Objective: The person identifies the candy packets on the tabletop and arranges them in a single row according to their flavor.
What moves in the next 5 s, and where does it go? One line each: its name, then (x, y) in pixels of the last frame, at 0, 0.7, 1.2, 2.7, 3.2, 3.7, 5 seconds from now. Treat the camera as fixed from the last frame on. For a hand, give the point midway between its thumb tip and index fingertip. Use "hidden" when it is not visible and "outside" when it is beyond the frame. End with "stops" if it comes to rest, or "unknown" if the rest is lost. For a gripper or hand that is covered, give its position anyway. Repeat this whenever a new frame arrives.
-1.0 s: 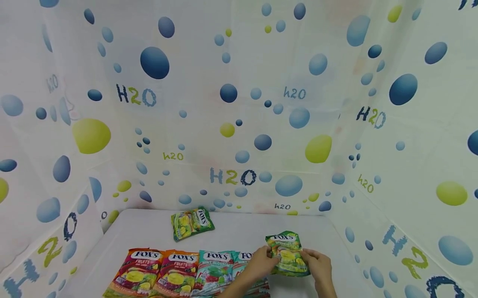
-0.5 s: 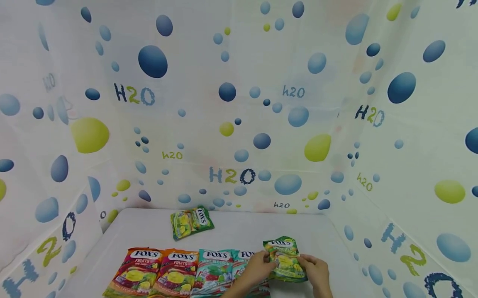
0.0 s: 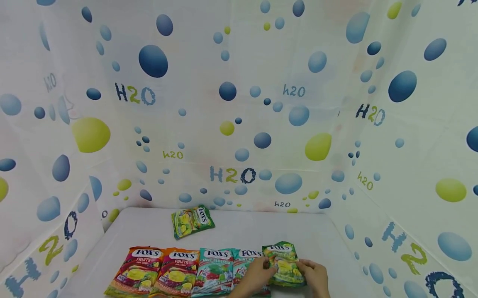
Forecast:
left hand: (268, 264) (269, 270) (265, 268) (214, 229) (194, 222) (177, 221) (168, 218)
right hand: (291, 262) (291, 270) (293, 272) (243, 233) (224, 232) (211, 231) (207, 225)

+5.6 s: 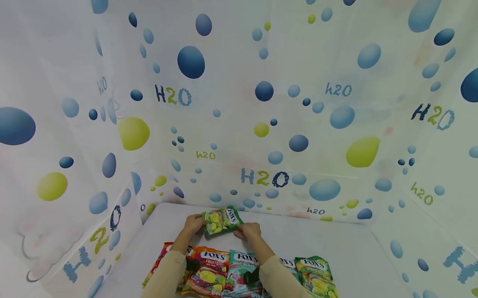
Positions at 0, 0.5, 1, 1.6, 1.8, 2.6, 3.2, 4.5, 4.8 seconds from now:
green Fox's candy packet: (223, 221) (225, 219) (230, 216) (243, 217) (248, 219) (262, 222) (276, 225) (306, 245) (311, 249)
left hand: (198, 218) (201, 217) (205, 215) (216, 214) (220, 215) (236, 222) (250, 230) (281, 252) (285, 256)
right hand: (235, 225) (235, 221) (240, 218) (254, 214) (258, 214) (272, 214) (284, 216) (308, 232) (314, 235)

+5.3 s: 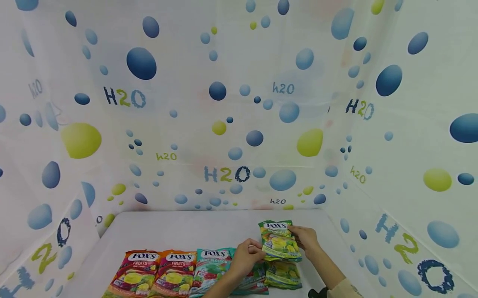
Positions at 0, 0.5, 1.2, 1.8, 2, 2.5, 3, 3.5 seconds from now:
green Fox's candy packet: (280, 241) (287, 245) (297, 254) (304, 259) (306, 259) (309, 262) stops
left hand: (258, 250) (265, 256) (276, 265) (285, 270) (287, 271) (292, 273) (293, 274) (288, 272)
right hand: (283, 227) (290, 233) (298, 240) (304, 245) (306, 247) (309, 247) (310, 246) (308, 243)

